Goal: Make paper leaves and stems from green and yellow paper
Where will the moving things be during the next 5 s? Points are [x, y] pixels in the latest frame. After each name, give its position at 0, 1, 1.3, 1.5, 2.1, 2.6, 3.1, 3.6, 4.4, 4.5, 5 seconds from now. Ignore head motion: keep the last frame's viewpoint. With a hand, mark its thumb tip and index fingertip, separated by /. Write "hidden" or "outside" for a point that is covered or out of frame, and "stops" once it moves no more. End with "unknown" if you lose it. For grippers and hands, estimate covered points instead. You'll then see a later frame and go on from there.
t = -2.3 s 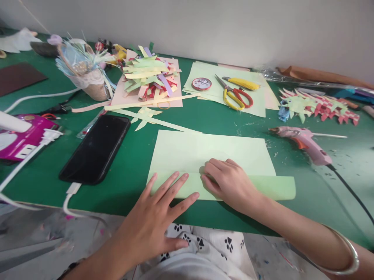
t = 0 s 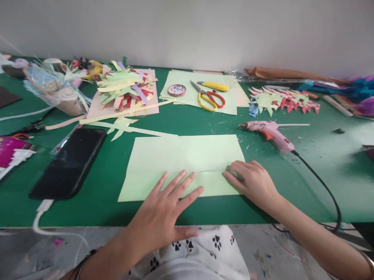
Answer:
light green paper sheet: [187, 166] [189, 170] [190, 170] [189, 169] [188, 163] [191, 167] [226, 169] [224, 172] [163, 183] [174, 176] [189, 159]
left hand: [201, 243]/[204, 190] [163, 249]/[172, 197] [162, 249]/[172, 198] [161, 247]/[172, 197] [172, 194]/[172, 186] [188, 165]/[179, 172] [104, 150]/[100, 165] [225, 166]/[199, 174] unknown
right hand: [228, 171]/[236, 180] [170, 240]/[167, 201] [202, 236]/[196, 197] [233, 224]/[227, 196] [226, 195]/[219, 186] [201, 166]/[207, 172] [243, 164]/[239, 171] [235, 160]/[235, 176] [356, 128]/[327, 128] [295, 147]/[273, 148] unknown

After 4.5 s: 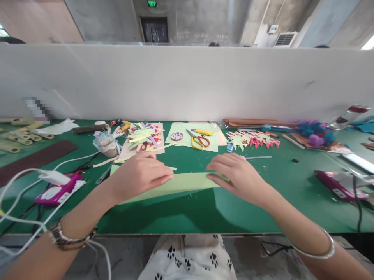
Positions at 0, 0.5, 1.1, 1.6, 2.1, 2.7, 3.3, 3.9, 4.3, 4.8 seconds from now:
light green paper sheet: [174, 184] [179, 178] [187, 187] [190, 190] [190, 187] [190, 188] [189, 192] [183, 200] stops
left hand: [170, 173]/[169, 177] [169, 164]/[165, 173] [159, 192]/[161, 182] [177, 198]/[175, 190] [186, 213]/[187, 191] [157, 217]/[157, 190] [183, 196]/[181, 196] [172, 198]/[168, 204] [173, 199]/[169, 205] [175, 197]/[174, 204]
right hand: [214, 173]/[212, 174] [202, 170]/[205, 175] [213, 203]/[210, 206] [213, 197]/[214, 200] [189, 208]/[189, 189] [213, 209]/[214, 189] [187, 195]/[186, 194] [216, 193]/[215, 199] [207, 198]/[206, 195] [194, 200]/[199, 206]

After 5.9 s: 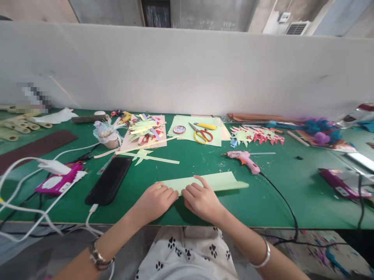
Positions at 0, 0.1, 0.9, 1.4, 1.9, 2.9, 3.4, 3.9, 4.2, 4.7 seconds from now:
light green paper sheet: [198, 185] [202, 185] [188, 191] [175, 197] [200, 171] [190, 179] [189, 180] [189, 185] [189, 182] [189, 180]
right hand: [187, 195]/[187, 199] [188, 191]/[190, 197] [234, 177]/[230, 172] [189, 186]/[199, 192] [233, 177]/[229, 179] [208, 199]/[206, 193] [208, 192]/[205, 188] [209, 210]/[204, 211] [207, 206]/[206, 210] [190, 199]/[194, 205]

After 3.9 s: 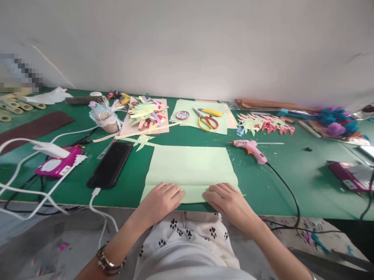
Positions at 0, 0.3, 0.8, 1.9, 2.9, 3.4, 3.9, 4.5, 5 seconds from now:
left hand: [179, 198]/[182, 196] [180, 194]/[179, 196] [181, 188]/[175, 191] [161, 185]/[159, 187] [163, 216]/[168, 189] [179, 223]/[180, 191] [192, 217]/[193, 192] [190, 215]/[194, 191] [164, 216]/[167, 190]
right hand: [212, 197]/[206, 198] [209, 194]/[208, 197] [192, 186]/[195, 192] [191, 183]/[194, 188] [189, 185]/[193, 188] [189, 184]/[193, 188] [214, 184]/[219, 187] [219, 182]/[223, 188] [219, 183]/[223, 188]

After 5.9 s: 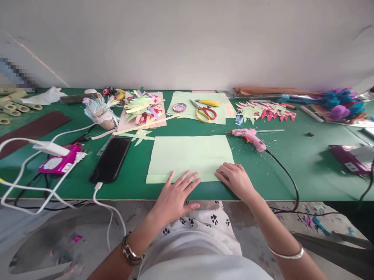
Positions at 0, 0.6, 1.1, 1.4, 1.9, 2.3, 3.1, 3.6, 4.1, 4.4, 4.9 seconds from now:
light green paper sheet: [191, 158] [191, 158] [192, 158] [191, 158] [192, 158] [189, 155] [168, 172] [175, 176] [176, 170] [206, 160] [183, 166]
left hand: [200, 206]/[202, 180] [194, 211]/[197, 179] [193, 210]/[198, 180] [184, 207]/[190, 180] [149, 203]/[156, 183] [186, 181]/[185, 178] [176, 158]/[172, 164] [186, 161]/[184, 164] [161, 152]/[159, 163] [108, 150]/[111, 160] [179, 156]/[176, 160]
right hand: [217, 172]/[220, 177] [202, 197]/[197, 178] [213, 202]/[207, 179] [230, 198]/[223, 178] [228, 189]/[221, 179] [208, 174]/[207, 178] [245, 146]/[244, 155] [199, 162]/[204, 167] [208, 157]/[217, 164] [237, 147]/[246, 156] [218, 157]/[220, 161]

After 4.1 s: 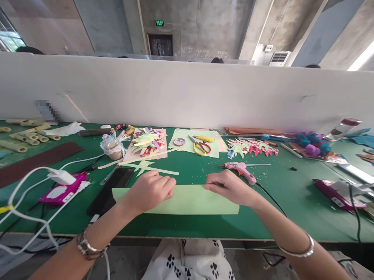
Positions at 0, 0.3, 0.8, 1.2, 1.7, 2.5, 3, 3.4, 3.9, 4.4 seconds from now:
light green paper sheet: [178, 199] [204, 190] [184, 195] [188, 197] [176, 197] [188, 194] [193, 217] [182, 206] [189, 202] [189, 203]
left hand: [167, 182]/[164, 192] [124, 179]/[123, 187] [182, 185]/[179, 189] [194, 184]/[187, 191] [176, 178]/[171, 184] [179, 195]/[177, 190] [163, 215]/[147, 218] [140, 204]/[136, 205] [160, 225]/[170, 213] [167, 219]/[167, 223]
right hand: [205, 187]/[213, 194] [228, 179]/[237, 188] [213, 187]/[216, 192] [202, 182]/[199, 185] [228, 164]/[226, 169] [203, 192]/[207, 191] [217, 212]/[235, 207] [231, 191]/[239, 195] [207, 217]/[203, 211] [173, 224]/[172, 223]

